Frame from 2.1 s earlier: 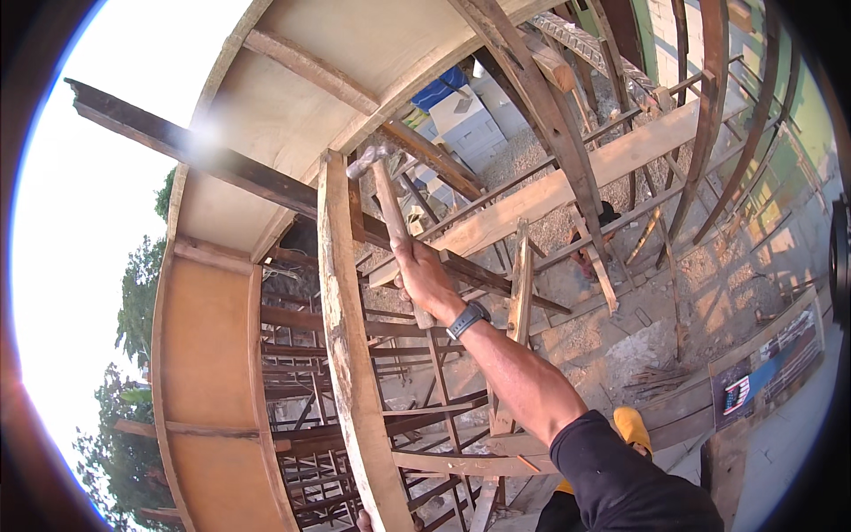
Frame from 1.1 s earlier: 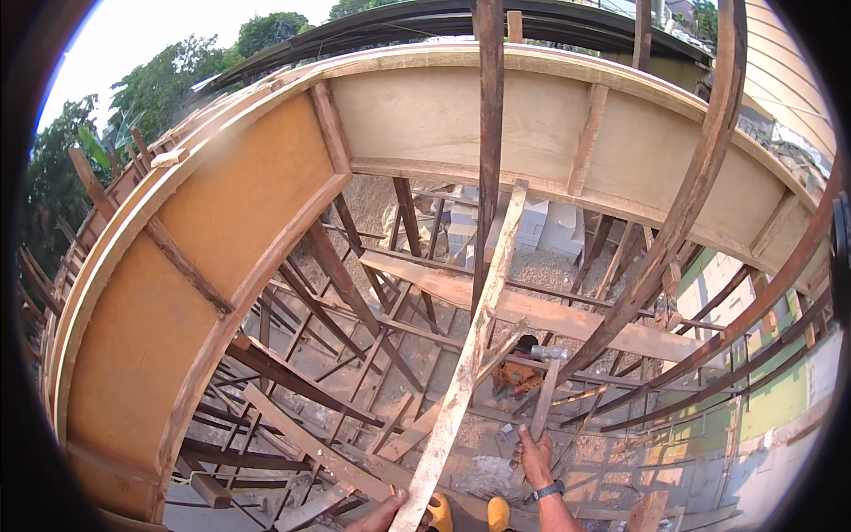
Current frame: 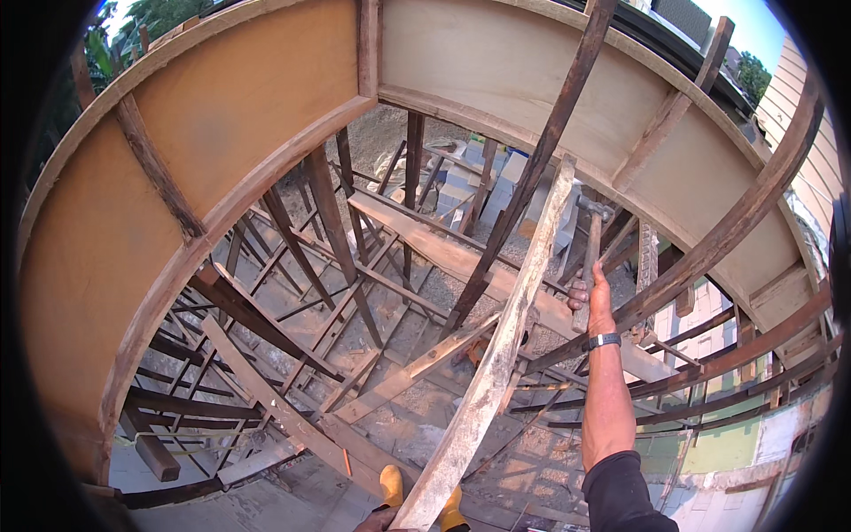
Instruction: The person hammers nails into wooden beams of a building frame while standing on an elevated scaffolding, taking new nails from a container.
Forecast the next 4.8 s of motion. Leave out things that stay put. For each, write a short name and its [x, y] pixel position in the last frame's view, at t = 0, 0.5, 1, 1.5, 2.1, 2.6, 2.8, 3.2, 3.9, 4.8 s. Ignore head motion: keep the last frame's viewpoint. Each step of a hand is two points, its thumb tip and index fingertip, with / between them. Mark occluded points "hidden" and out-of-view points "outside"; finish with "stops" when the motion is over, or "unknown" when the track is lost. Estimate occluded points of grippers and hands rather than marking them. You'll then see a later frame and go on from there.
ball-peen hammer with wooden handle: [592, 255] [590, 278] [572, 309] [625, 296] [622, 258] [567, 248] [595, 277] [586, 299] [595, 296] [552, 371]
long pale wooden beam: [453, 452] [476, 449] [460, 452] [445, 453] [431, 423] [363, 423] [349, 423] [370, 435] [362, 430] [399, 471]
left hand: outside/[427, 510] outside/[433, 515] [422, 528]/[422, 512] [412, 529]/[423, 508] [383, 521]/[395, 525] [333, 507]/[348, 508] [330, 510]/[348, 509] [372, 522]/[387, 519] [352, 495]/[357, 488] [399, 517]/[394, 497]
right hand: [599, 259]/[583, 274] [595, 279]/[576, 290] [579, 319]/[561, 337] [634, 305]/[610, 317] [613, 248]/[590, 256] [559, 253]/[544, 263] [581, 277]/[561, 281] [576, 307]/[555, 314] [592, 296]/[572, 307] [530, 392]/[531, 390]

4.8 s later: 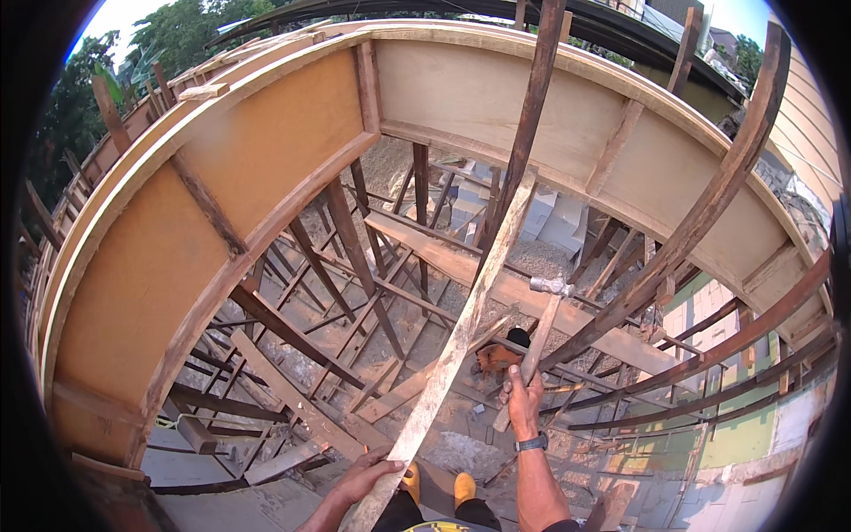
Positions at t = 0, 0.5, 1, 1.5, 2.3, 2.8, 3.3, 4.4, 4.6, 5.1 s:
ball-peen hammer with wooden handle: [533, 350] [546, 332] outside outside [414, 531] outside outside outside outside outside
long pale wooden beam: [410, 439] [365, 521] [332, 525] outside outside outside outside outside outside outside
left hand: [402, 464]/[402, 456] outside outside outside/[307, 530] outside outside outside outside outside outside
right hand: [513, 367]/[517, 367] [553, 356]/[542, 362] outside outside outside/[421, 519] outside outside outside outside outside

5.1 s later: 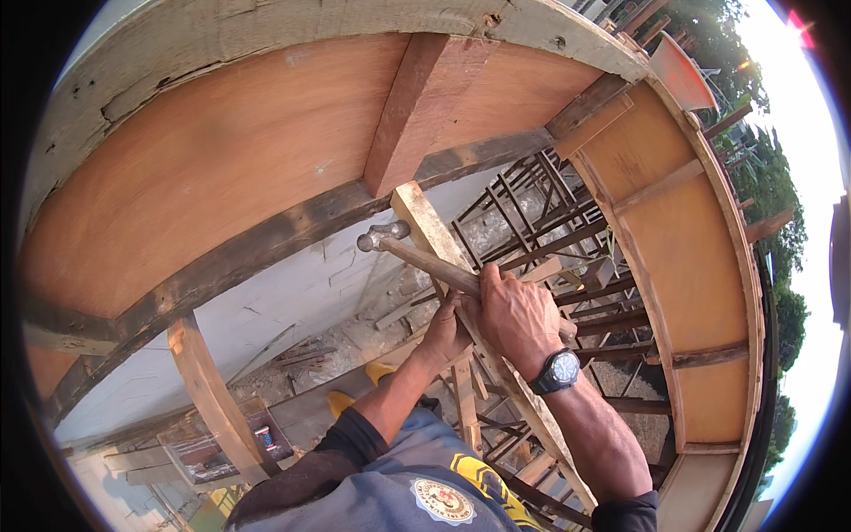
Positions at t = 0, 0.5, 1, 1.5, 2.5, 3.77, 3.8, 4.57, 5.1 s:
ball-peen hammer with wooden handle: [452, 275] [472, 237] [479, 225] [469, 246] [483, 258] [479, 421] [479, 427] [408, 469] [411, 428]
long pale wooden beam: [485, 343] [495, 338] [493, 340] [481, 333] [490, 338] [457, 359] stops
left hand: [458, 287]/[480, 285] [442, 281]/[486, 274] [442, 283]/[482, 277] [440, 282]/[479, 279] [419, 277]/[472, 281] [411, 313]/[411, 327] [408, 324]/[399, 337] [412, 358]/[412, 351] [396, 302]/[384, 291]
right hand: [468, 297]/[500, 289] [483, 272]/[502, 287] [485, 265]/[496, 276] [481, 282]/[493, 296] [475, 311]/[484, 306] [490, 450]/[503, 450] [490, 455]/[503, 456] [398, 467]/[385, 471] [416, 423]/[413, 420]

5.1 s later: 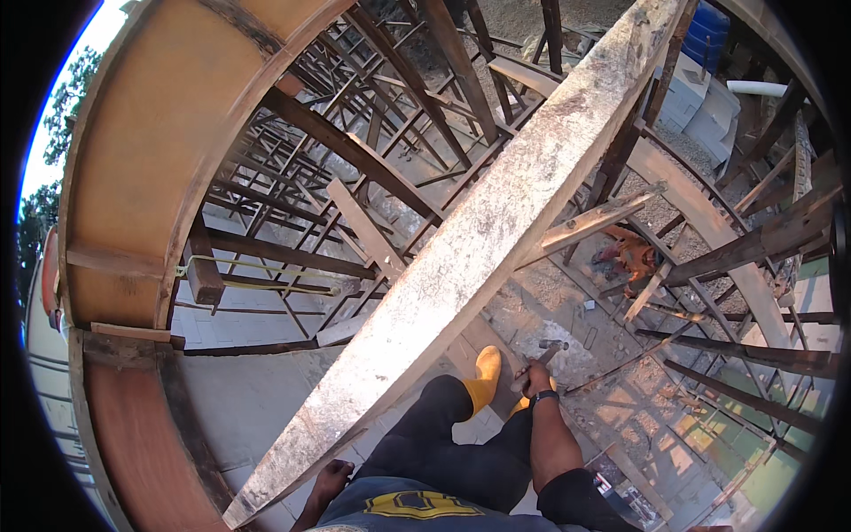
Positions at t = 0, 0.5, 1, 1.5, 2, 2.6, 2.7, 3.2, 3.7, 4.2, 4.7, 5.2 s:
ball-peen hammer with wooden handle: [539, 363] [510, 336] [563, 328] [523, 330] [541, 339] [515, 338] [514, 339] [522, 344] [538, 341] [541, 322] [551, 325] [543, 342]
small plastic nail container with yellow strap: [348, 286] [341, 281] [336, 278] [337, 273] [349, 273] [352, 293] [349, 296] [361, 303] [357, 267] [342, 287] hidden hidden
left hand: [351, 464]/[350, 468] [332, 321]/[332, 320] [323, 283]/[324, 280] [319, 271]/[319, 270] [333, 273]/[333, 269] [322, 284]/[317, 285] [320, 288]/[316, 285] [362, 292]/[365, 291] [337, 262]/[333, 257] [329, 282]/[323, 281] [328, 281]/[323, 281] [321, 289]/[316, 289]
right hand: [531, 357]/[527, 362] [509, 326]/[507, 332] [549, 320]/[548, 322] [522, 341]/[521, 348] [543, 332]/[540, 335] [529, 337]/[526, 336] [526, 337]/[524, 337] [530, 338]/[527, 338] [542, 338]/[541, 341] [529, 332]/[527, 341] [531, 330]/[526, 335] [534, 338]/[529, 341]

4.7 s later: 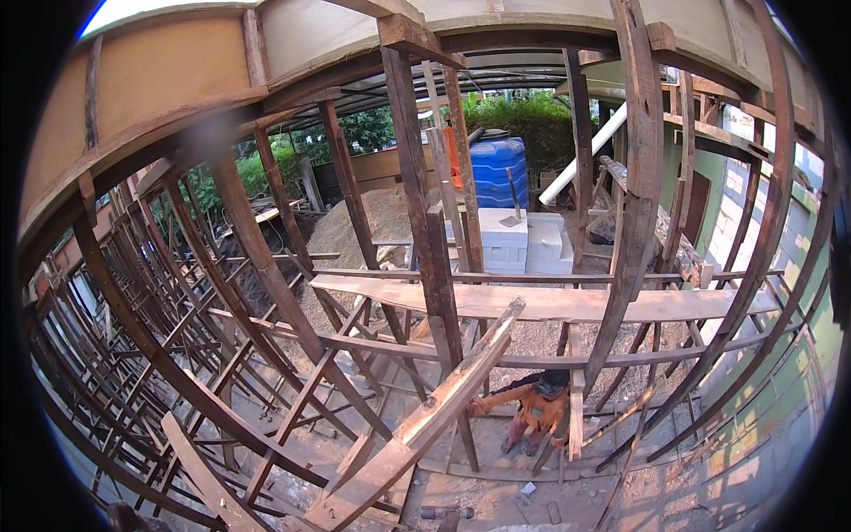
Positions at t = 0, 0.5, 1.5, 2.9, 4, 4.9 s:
ball-peen hammer with wooden handle: [448, 521] outside outside [420, 528] [460, 530] outside
small plastic nail container with yellow strap: hidden hidden [160, 529] [178, 491] [178, 491] hidden
left hand: [143, 503]/[139, 501] [138, 510]/[134, 510] [137, 523]/[135, 526] outside outside outside

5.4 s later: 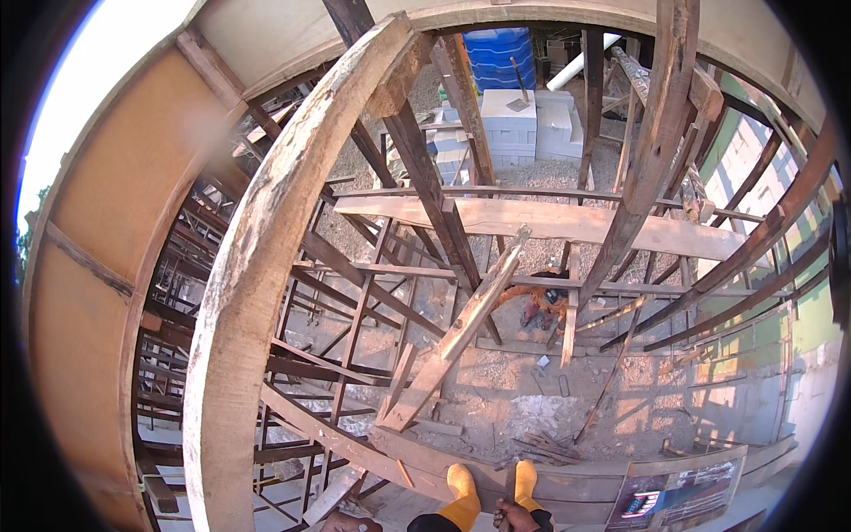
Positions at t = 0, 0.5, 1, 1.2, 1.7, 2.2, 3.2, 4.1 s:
ball-peen hammer with wooden handle: [505, 512] [541, 476] [561, 453] [579, 447] [588, 342] [521, 224] [461, 136] [533, 39]
bunch of steel nails: [343, 459] [175, 396] [218, 370] [217, 371] [216, 376] [251, 268] [236, 225] [316, 97]
left hand: outside [263, 448]/[185, 428] [256, 412]/[244, 381] [260, 405]/[247, 373] [264, 428]/[259, 389] [300, 291]/[286, 283] [234, 219]/[258, 265] [355, 85]/[362, 104]
right hand: [498, 500]/[497, 507] [532, 470]/[531, 478] [543, 457]/[540, 467] [565, 447]/[560, 456] [572, 347]/[569, 357] [512, 247]/[508, 277] [416, 171]/[429, 189] [418, 93]/[467, 76]

